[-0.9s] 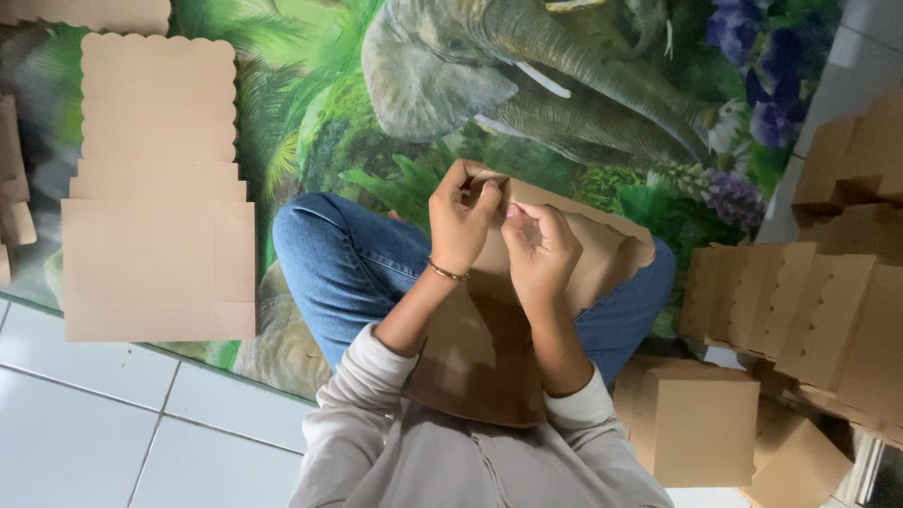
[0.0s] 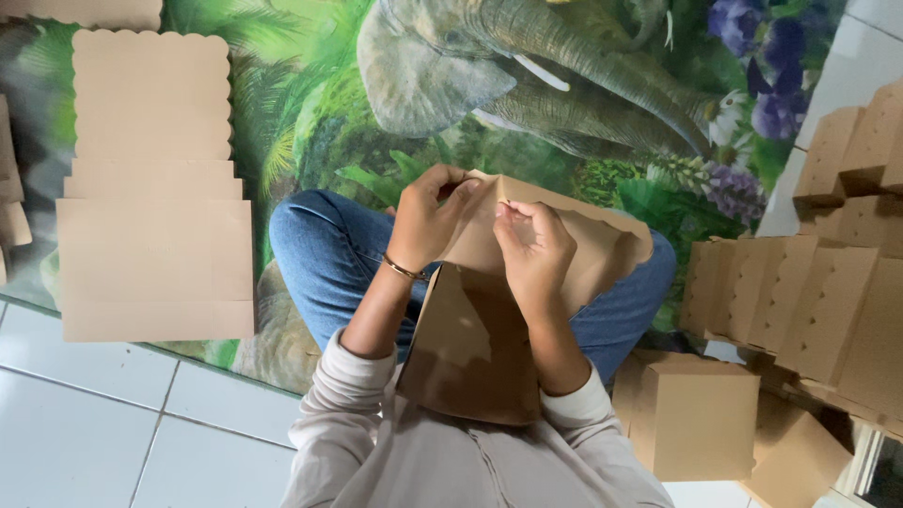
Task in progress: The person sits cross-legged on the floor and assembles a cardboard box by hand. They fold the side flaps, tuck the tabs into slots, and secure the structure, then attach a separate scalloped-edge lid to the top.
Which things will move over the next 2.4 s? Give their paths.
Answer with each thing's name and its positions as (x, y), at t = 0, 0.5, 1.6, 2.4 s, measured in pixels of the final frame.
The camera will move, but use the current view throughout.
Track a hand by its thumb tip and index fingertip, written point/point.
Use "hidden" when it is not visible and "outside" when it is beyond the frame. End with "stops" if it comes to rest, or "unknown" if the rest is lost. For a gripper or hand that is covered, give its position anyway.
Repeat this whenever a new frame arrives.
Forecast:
left hand: (475, 185)/(474, 181) (490, 203)/(484, 201) (492, 210)/(492, 210) (505, 213)/(502, 210)
right hand: (501, 208)/(509, 207) (513, 213)/(519, 207) (511, 223)/(519, 218) (517, 221)/(522, 215)

